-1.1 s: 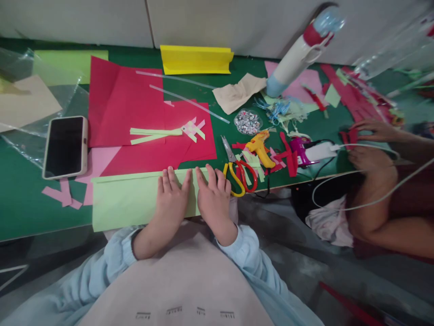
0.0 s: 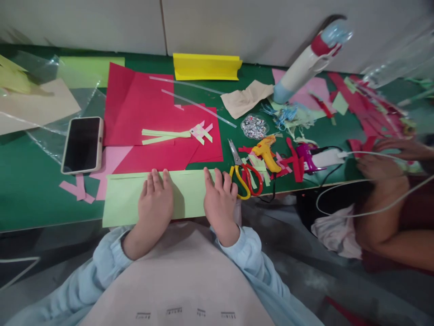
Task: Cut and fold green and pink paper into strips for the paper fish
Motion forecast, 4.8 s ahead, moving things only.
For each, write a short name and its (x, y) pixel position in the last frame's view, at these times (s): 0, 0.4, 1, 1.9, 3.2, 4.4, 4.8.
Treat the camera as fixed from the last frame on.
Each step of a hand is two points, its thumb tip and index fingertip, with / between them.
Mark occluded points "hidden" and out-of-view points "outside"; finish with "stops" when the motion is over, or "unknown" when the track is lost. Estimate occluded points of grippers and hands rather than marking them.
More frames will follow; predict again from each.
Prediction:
light green paper sheet: (161, 197) (162, 195) (162, 194) (157, 189) (166, 178) stops
left hand: (163, 188)/(165, 171) (135, 190)/(132, 170) (130, 189)/(121, 171) (165, 166)/(167, 167) (179, 183)/(190, 169) (184, 154)/(185, 132) (184, 185)/(186, 169)
right hand: (214, 188)/(206, 170) (214, 188)/(206, 170) (215, 186)/(214, 170) (207, 173)/(205, 171) (196, 197)/(201, 204) (192, 210)/(188, 190) (242, 180)/(248, 174)

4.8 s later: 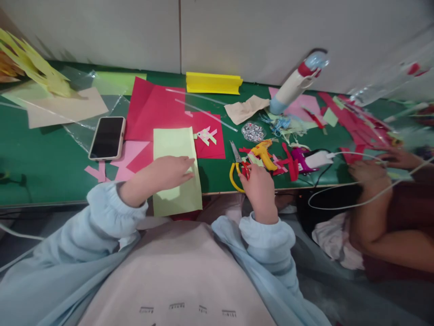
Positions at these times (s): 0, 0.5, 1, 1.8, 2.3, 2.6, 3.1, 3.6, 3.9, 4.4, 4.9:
scissors with red and yellow handles: (241, 168) (240, 166) (225, 187) (225, 240) (224, 235) (223, 234) stops
left hand: (192, 174)/(193, 162) (207, 193)/(209, 186) (203, 236)/(197, 242) (199, 205)/(195, 221) (208, 203)/(208, 214) (210, 203)/(209, 215) (211, 205)/(209, 215) (209, 205)/(208, 216) (208, 205)/(208, 217) (209, 205)/(207, 218) (208, 209)/(207, 223)
right hand: (242, 175)/(248, 170) (242, 177)/(249, 166) (222, 198)/(229, 179) (220, 250)/(218, 229) (221, 243)/(216, 230) (220, 240)/(214, 229) (218, 239)/(214, 232) unknown

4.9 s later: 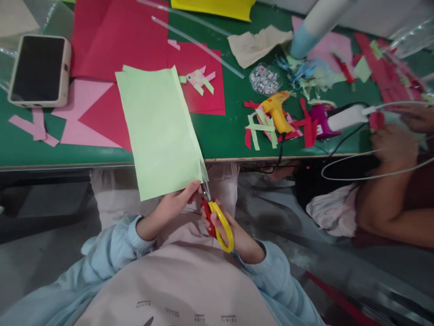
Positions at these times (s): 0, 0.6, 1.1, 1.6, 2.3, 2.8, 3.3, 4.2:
light green paper sheet: (161, 130) (161, 131) (162, 131) (166, 135) (166, 135) (168, 139) (161, 148) (151, 147)
scissors with red and yellow handles: (212, 209) (212, 209) (212, 209) (212, 209) (212, 209) (219, 207) (223, 209) (219, 208)
left hand: (198, 179)/(197, 196) (198, 179)/(196, 197) (199, 182)/(194, 200) (200, 185)/(193, 203) (200, 185)/(195, 203) (161, 181)/(165, 180) (168, 181)/(168, 172) (167, 187)/(163, 178)
right hand: (209, 211)/(205, 216) (209, 211)/(204, 216) (209, 211)/(204, 216) (209, 211)/(202, 216) (208, 211)/(204, 215) (220, 205)/(207, 210) (222, 217)/(215, 211) (223, 213)/(213, 217)

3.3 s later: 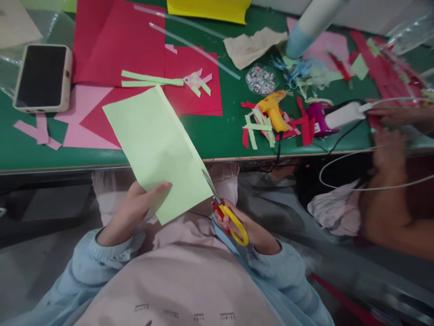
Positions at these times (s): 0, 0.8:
light green paper sheet: (159, 149) (150, 148)

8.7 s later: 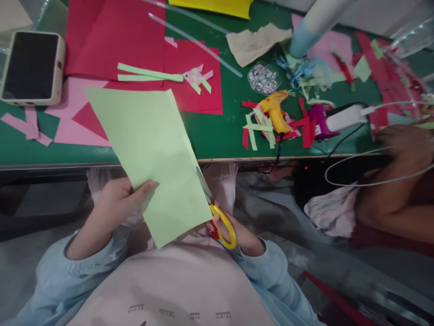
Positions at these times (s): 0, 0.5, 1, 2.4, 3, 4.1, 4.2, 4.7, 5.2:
light green paper sheet: (159, 160) (163, 170) (163, 171) (167, 175) (168, 175) (167, 179) (168, 183) stops
left hand: (153, 185)/(142, 199) (157, 188)/(156, 194) (157, 188)/(156, 194) (161, 192)/(158, 201) (162, 191)/(160, 201) (162, 186)/(164, 187) (163, 186)/(165, 187) (162, 196)/(159, 205) (164, 197)/(158, 208)
right hand: (212, 217)/(206, 219) (214, 213)/(192, 202) unknown

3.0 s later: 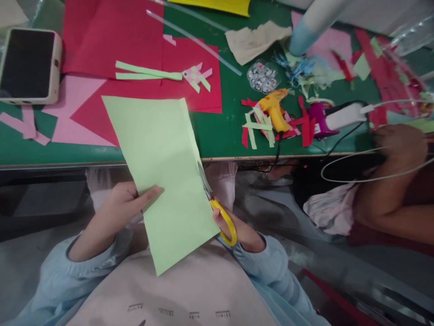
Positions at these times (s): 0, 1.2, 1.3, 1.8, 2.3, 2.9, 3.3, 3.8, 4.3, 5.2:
light green paper sheet: (167, 175) (166, 179) (167, 182) (169, 182) (169, 183) (170, 187) (168, 187) (172, 191) stops
left hand: (161, 190)/(159, 200) (161, 186)/(163, 187) (162, 186)/(165, 186) (162, 195)/(159, 204) (163, 196)/(158, 207) (163, 194)/(160, 202) (159, 178)/(158, 183) (160, 184)/(157, 191) (159, 187)/(154, 195) (159, 188)/(156, 195)
right hand: (210, 212)/(195, 203) (213, 209)/(202, 205) (213, 212)/(201, 202) (211, 212)/(202, 196) (211, 218)/(202, 198) (209, 231)/(201, 200) (208, 218)/(201, 204) (210, 213)/(200, 197) (210, 220)/(199, 199) (208, 215)/(199, 198)

